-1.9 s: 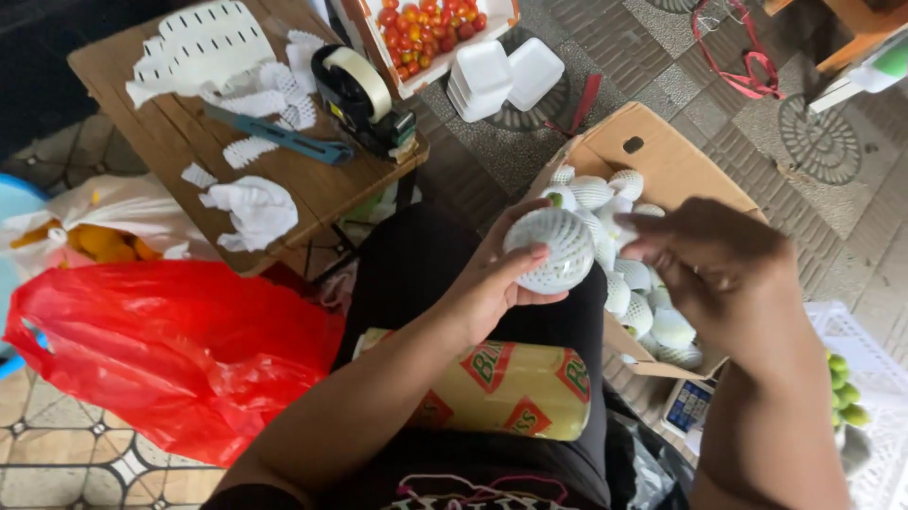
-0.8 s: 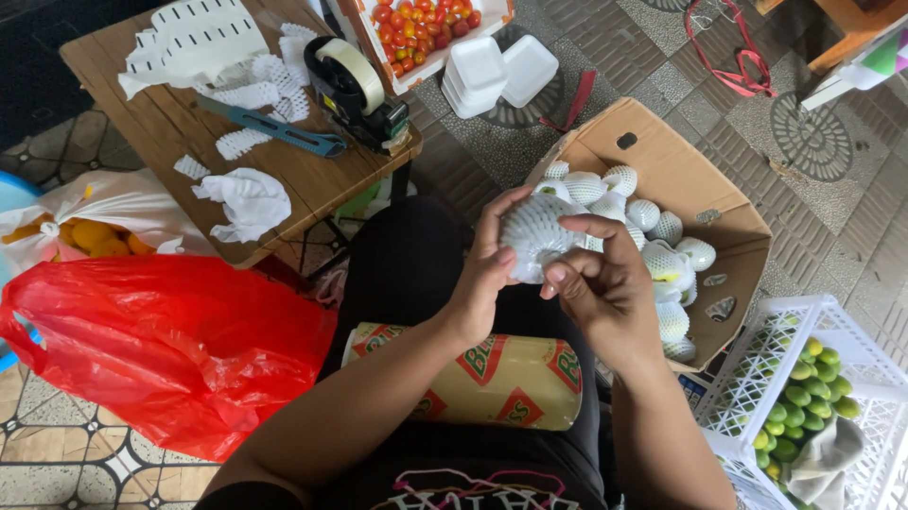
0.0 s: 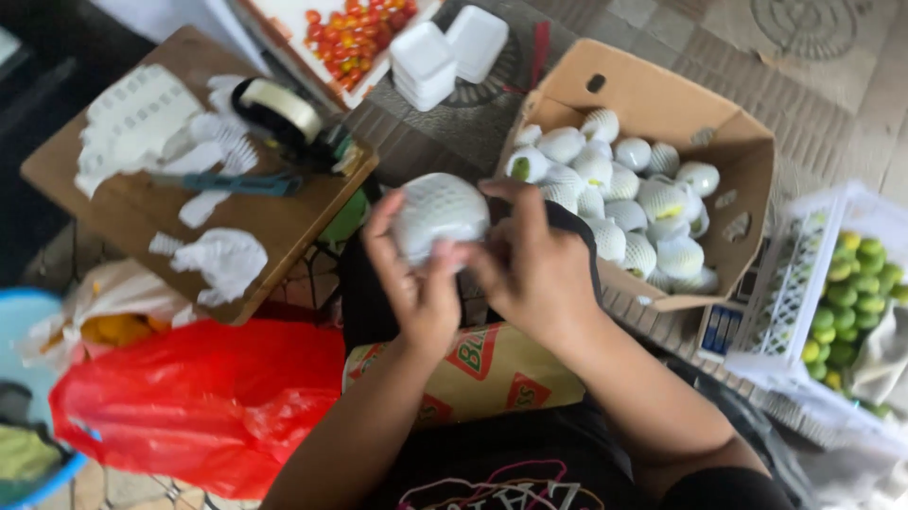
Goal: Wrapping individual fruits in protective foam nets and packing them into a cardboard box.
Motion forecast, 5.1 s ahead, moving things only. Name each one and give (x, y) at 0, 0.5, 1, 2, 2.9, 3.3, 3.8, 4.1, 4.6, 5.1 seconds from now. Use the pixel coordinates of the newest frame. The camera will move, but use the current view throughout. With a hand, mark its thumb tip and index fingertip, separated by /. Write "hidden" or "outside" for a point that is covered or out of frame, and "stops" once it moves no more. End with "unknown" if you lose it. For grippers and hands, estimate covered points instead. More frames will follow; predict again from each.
green fruit in white foam net: (440, 220) (486, 229) (611, 166) hidden hidden hidden hidden hidden hidden hidden
green fruit in white foam net: (525, 166) (525, 166) (525, 166) (528, 156) (517, 230) (514, 262) (595, 247) (613, 291) (644, 299) (648, 299)
yellow roll of cling film: (465, 374) (465, 374) (465, 374) (465, 374) (465, 374) (465, 374) (465, 374) (472, 356) (494, 374) (494, 366)
left hand: (449, 239)/(396, 196) (433, 240)/(439, 208) (545, 238)/(521, 197) (527, 214)/(521, 200) (516, 243)/(484, 204) (525, 268)/(503, 216) (518, 366)/(498, 260) (470, 438)/(497, 308) (473, 415)/(512, 314) (537, 343)/(536, 342)
right hand: (453, 255)/(489, 192) (521, 261)/(494, 179) (638, 146)/(615, 148) (521, 173)/(530, 133) (558, 248)/(541, 178) (558, 264)/(513, 200) (628, 256)/(593, 213) (649, 297)/(587, 273) (685, 301)/(626, 275) (686, 299)/(636, 278)

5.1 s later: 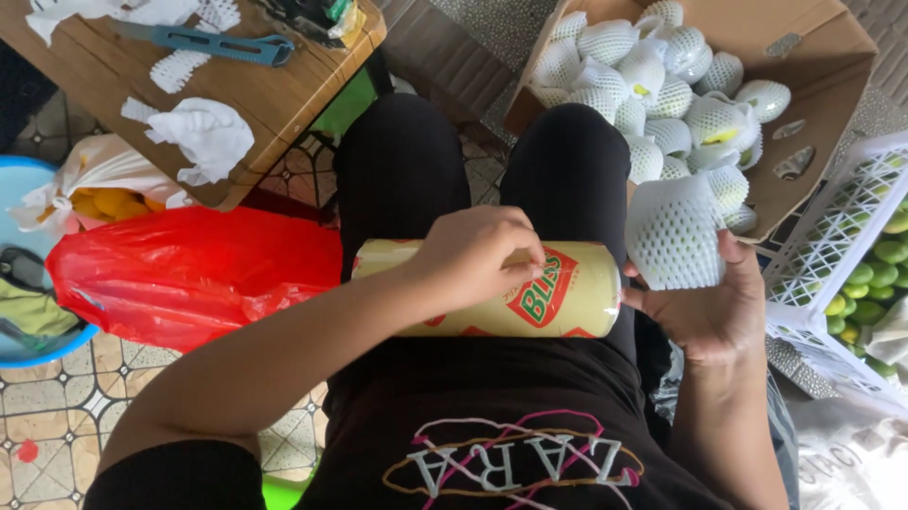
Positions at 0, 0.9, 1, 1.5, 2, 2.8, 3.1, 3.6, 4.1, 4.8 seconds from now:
green fruit in white foam net: (675, 232) (577, 183) (573, 184) (548, 199) (516, 251) (510, 288) (499, 291) (501, 289) (505, 295) (476, 291)
yellow roll of cling film: (487, 289) (494, 288) (501, 296) (492, 289) (509, 305) stops
left hand: (537, 269)/(536, 268) (585, 300)/(583, 292) (587, 371)/(593, 362) (497, 307)/(489, 290) (541, 336)/(539, 349) (554, 328)/(533, 346) (519, 237)/(513, 221) (526, 227)/(507, 232) (532, 237)/(518, 238) (505, 229)/(504, 241)
right hand: (722, 237)/(665, 207) (598, 186)/(578, 163) (601, 181)/(566, 167) (569, 201)/(537, 159) (538, 290)/(503, 204) (516, 330)/(469, 282) (554, 267)/(493, 229) (540, 287)/(544, 257) (571, 213)/(564, 226) (468, 332)/(456, 307)

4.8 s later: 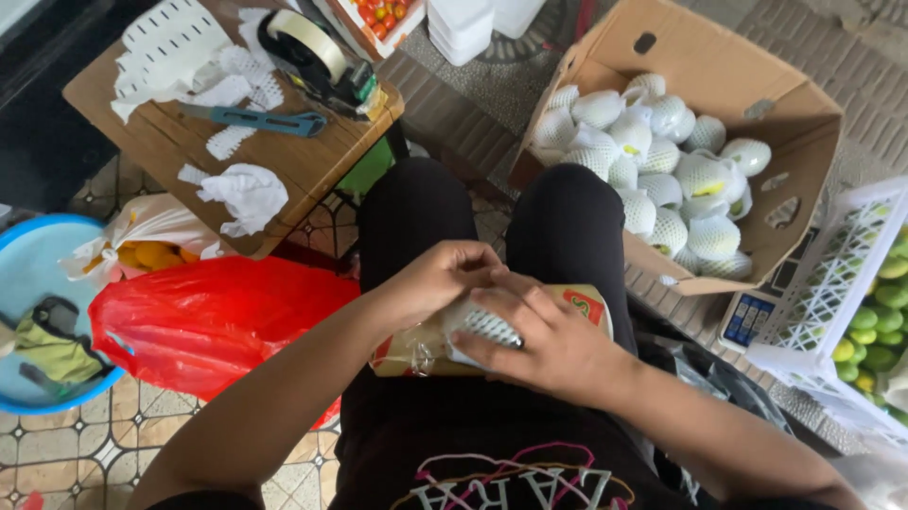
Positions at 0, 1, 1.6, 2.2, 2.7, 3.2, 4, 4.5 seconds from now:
green fruit in white foam net: (482, 326) (514, 374) (497, 340) (495, 361) (468, 331) (486, 298) (496, 293) (486, 289)
blue utility knife: (260, 120) (260, 120) (260, 120) (260, 120) (242, 127) (336, 188) (555, 329) (608, 310)
left hand: (508, 271)/(507, 281) (537, 468)/(516, 314) (511, 385)/(499, 316) (488, 388)/(505, 338) (457, 353)/(479, 315) (484, 305)/(489, 274) (504, 313)/(497, 268) (486, 302)/(497, 266)
right hand: (475, 363)/(464, 338) (491, 364)/(439, 314) (462, 291)/(473, 299) (329, 180)/(297, 164) (300, 153)/(268, 121) unknown

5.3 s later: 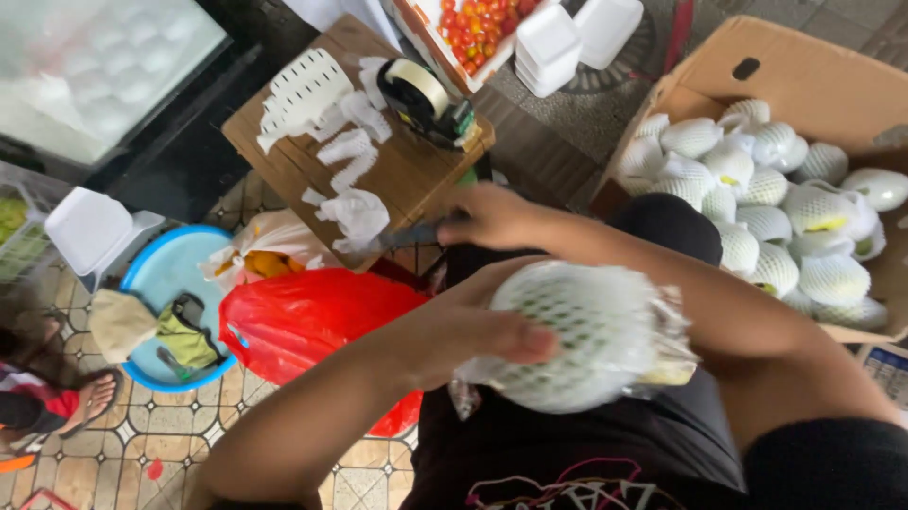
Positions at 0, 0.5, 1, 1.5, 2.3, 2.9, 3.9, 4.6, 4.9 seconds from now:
green fruit in white foam net: (575, 336) (558, 253) (652, 192) (666, 201) (682, 220) (723, 214) (628, 172) (602, 170) (587, 165)
blue utility knife: (409, 235) (377, 160) stops
left hand: (557, 351)/(601, 291) (523, 218)/(558, 228) (607, 142)/(644, 152) (675, 210)/(651, 155) (653, 232)/(689, 175) (734, 269)/(705, 147) (594, 177)/(632, 163) (625, 200)/(597, 128) (613, 193)/(578, 123)
right hand: (429, 238)/(425, 222) (494, 237)/(489, 224) (621, 194)/(619, 170) (750, 220)/(694, 219) (729, 224)/(699, 191) (691, 255)/(723, 186) (667, 234)/(695, 214) (656, 245)/(713, 159) (689, 196)/(681, 220)

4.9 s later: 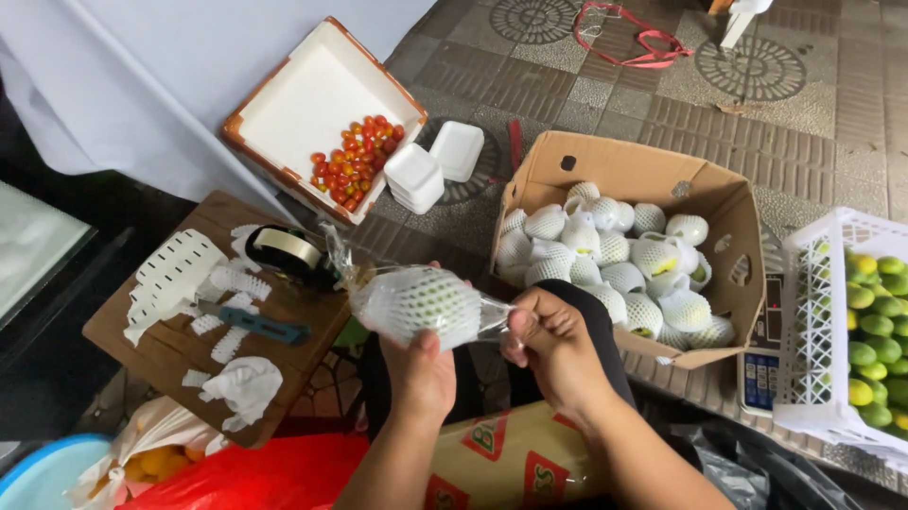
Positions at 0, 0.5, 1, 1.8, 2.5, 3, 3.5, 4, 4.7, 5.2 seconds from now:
green fruit in white foam net: (418, 306) (453, 307) (463, 309) (453, 302) (440, 321) (451, 307) (469, 315) (443, 322) (444, 312) (453, 305)
left hand: (436, 332)/(406, 269) (418, 300)/(462, 289) (430, 295)/(466, 297) (414, 295)/(466, 283) (472, 373)/(438, 273) (415, 305)/(462, 281) (428, 293)/(484, 305) (478, 376)/(435, 274) (401, 321)/(460, 284) (382, 290)/(458, 295)
right hand: (508, 309)/(512, 329) (510, 334)/(504, 322) (503, 332)/(507, 345) (498, 335)/(489, 317) (499, 321)/(506, 335) (487, 319)/(496, 302) (499, 328)/(496, 324) (490, 324)/(500, 328) (477, 332)/(489, 306) (459, 349)/(480, 278)

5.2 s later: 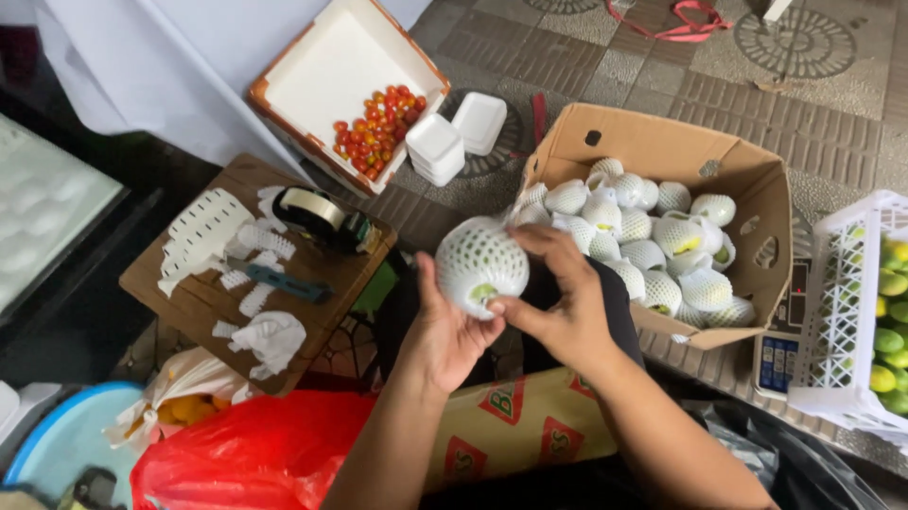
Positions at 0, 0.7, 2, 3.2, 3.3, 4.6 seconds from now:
green fruit in white foam net: (481, 265) (484, 256) (353, 267) (413, 266) (410, 271) (464, 269)
left hand: (413, 248)/(485, 258) (497, 290)/(445, 222) (344, 303)/(312, 270) (376, 307)/(419, 259) (363, 312)/(417, 263) (483, 299)/(435, 243)
right hand: (486, 307)/(510, 238) (488, 281)/(513, 234) (347, 220)/(353, 229) (381, 228)/(386, 232) (393, 228)/(398, 230) (486, 306)/(476, 251)

